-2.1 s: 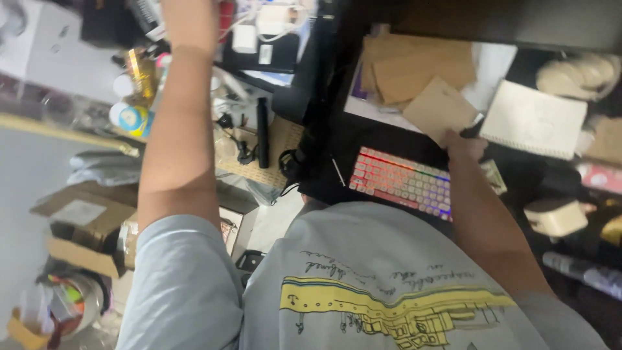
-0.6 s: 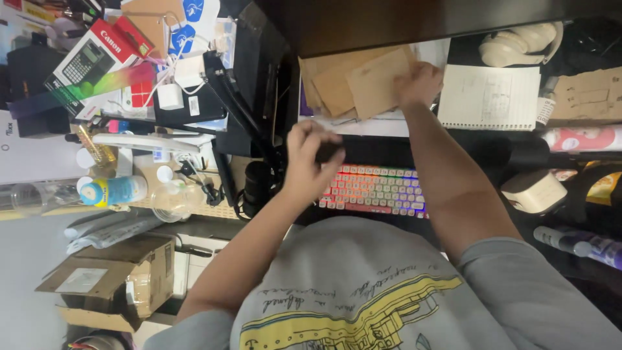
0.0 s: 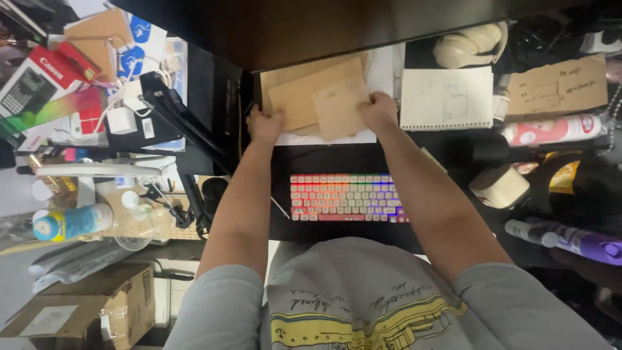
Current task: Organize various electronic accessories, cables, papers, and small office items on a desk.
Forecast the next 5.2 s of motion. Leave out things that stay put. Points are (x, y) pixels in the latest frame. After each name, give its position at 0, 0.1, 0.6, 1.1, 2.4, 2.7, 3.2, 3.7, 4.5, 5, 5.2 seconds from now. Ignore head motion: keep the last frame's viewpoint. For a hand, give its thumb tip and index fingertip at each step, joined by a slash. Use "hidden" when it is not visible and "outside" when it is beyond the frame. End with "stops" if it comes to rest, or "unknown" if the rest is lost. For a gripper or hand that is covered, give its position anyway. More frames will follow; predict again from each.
small light cardboard square: (341, 108) (341, 118) (351, 102) (349, 111) (372, 119) (381, 114) hidden hidden hidden hidden hidden
stack of papers and brown cardboard: (326, 95) (324, 95) (328, 103) (325, 112) (345, 114) (358, 105) (343, 83) (332, 128) (359, 160) (265, 191) (180, 186)
blank white paper sheet: (311, 139) (311, 139) (311, 139) (282, 157) (270, 148) (209, 174) (303, 167) (316, 122) (339, 168) (215, 220) (112, 224)
left hand: (282, 112)/(253, 104) (277, 110)/(253, 105) (279, 116)/(259, 112) (282, 121)/(266, 105) (248, 125)/(248, 117) (209, 143)/(210, 121) (248, 156)/(245, 145) (278, 130)/(260, 119) (285, 176)/(280, 149) (164, 239)/(157, 194) (78, 237)/(76, 194)
right hand: (360, 106)/(367, 102) (357, 116)/(365, 115) (360, 99)/(401, 84) (364, 108)/(385, 98) (388, 117)/(400, 97) (397, 115)/(404, 96) (371, 104)/(366, 101) (371, 125)/(379, 109) (415, 172)/(414, 146) (355, 189)/(340, 155) (275, 174)/(262, 132)

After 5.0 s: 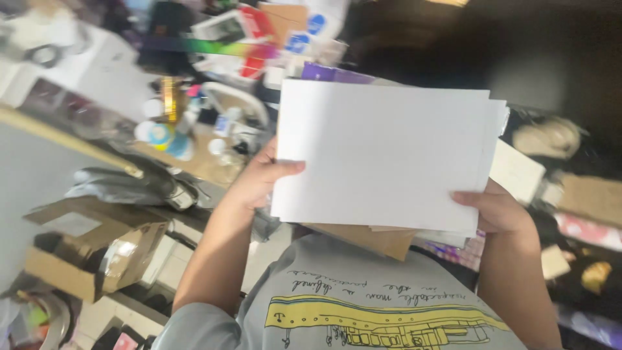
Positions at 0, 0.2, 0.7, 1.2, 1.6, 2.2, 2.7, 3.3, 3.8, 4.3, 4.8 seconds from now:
stack of papers and brown cardboard: (389, 165) (331, 132) (238, 17) (246, 28) (247, 30) (253, 45) stops
blank white paper sheet: (381, 156) (323, 122) (230, 6) (240, 20) (237, 25) (250, 45) stops
white spiral notebook: (515, 173) (515, 173) (515, 173) (515, 173) (515, 173) (515, 173) (515, 173) (512, 165) (466, 189) (482, 187) (466, 191)
left hand: (301, 166)/(305, 132) (244, 134)/(251, 104) (175, 23)/(155, 0) (191, 36)/(172, 16) (184, 30)/(157, 11) (362, 136)/(365, 112) (435, 193)/(441, 181) (421, 188)/(424, 177) (428, 174)/(428, 176) (449, 200)/(446, 179) (436, 193)/(428, 170)
right hand: (458, 196)/(443, 168) (405, 154)/(398, 122) (295, 18)/(303, 4) (292, 30)/(311, 22) (293, 40)/(324, 15) (434, 172)/(432, 169) (493, 188)/(483, 190) (477, 174)/(479, 172) (455, 210)/(448, 195) (431, 212)/(460, 166) (432, 205)/(438, 176)

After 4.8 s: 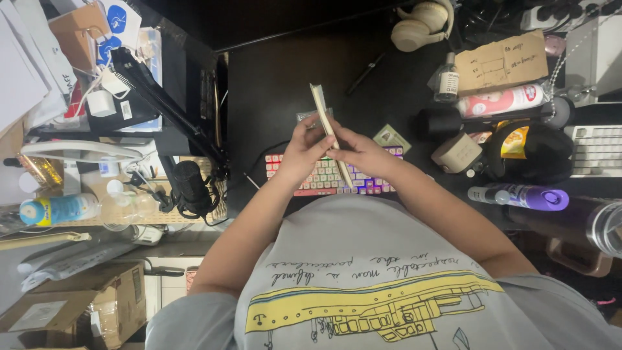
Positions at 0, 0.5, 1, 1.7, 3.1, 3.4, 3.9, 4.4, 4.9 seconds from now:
white spiral notebook: (330, 134) (332, 134) (334, 134) (333, 129) (252, 87) (255, 92) stops
small clear plastic pouch: (309, 117) (309, 117) (309, 117) (309, 117) (309, 117) (309, 117) (312, 103) (283, 136) (116, 198)
left hand: (330, 139)/(319, 115) (332, 137)/(317, 113) (329, 136)/(315, 113) (291, 127)/(291, 109) (234, 154)/(232, 145) (247, 157)/(247, 150) (260, 192)/(261, 177) (275, 203)/(274, 189) (166, 188)/(149, 176)
right hand: (331, 154)/(328, 119) (335, 144)/(327, 124) (338, 146)/(327, 121) (376, 124)/(366, 111) (262, 94)/(265, 83) (287, 103)/(287, 92) (334, 115)/(338, 109) (312, 130)/(316, 126) (200, 161)/(201, 160)

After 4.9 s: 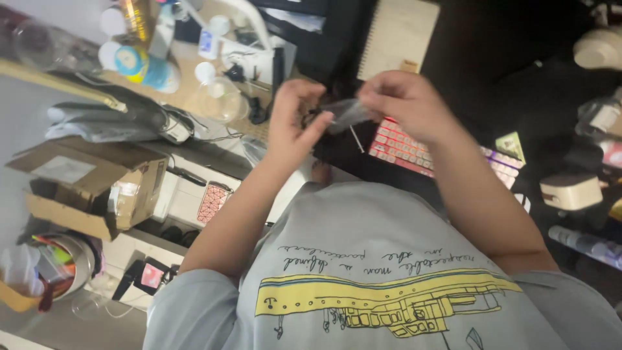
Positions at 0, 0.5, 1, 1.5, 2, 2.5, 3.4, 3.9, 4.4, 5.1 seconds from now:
thin white stick: (357, 139) (357, 139) (357, 139) (354, 134) (316, 93) (376, 142) (477, 224) (478, 341) (463, 338) hidden
translucent white plastic bag: (441, 227) (441, 227) (441, 227) (441, 227) (441, 227) (441, 227) (441, 227) (441, 227) (434, 320) (459, 319)
left hand: (328, 114)/(319, 95) (216, 105)/(220, 101) (243, 90)/(247, 86) (302, 98)/(307, 96) (232, 96)/(238, 93) (219, 107)/(224, 104) (460, 212)/(457, 214) (456, 303)/(456, 302) (431, 298)/(437, 288) outside
right hand: (367, 100)/(366, 99) (271, 69)/(270, 56) (409, 83)/(401, 78) (358, 148)/(364, 139) (329, 115)/(333, 110) (279, 96)/(277, 93) (462, 239)/(467, 228) (464, 349)/(464, 342) (455, 343)/(453, 338) (448, 330)/(445, 327)

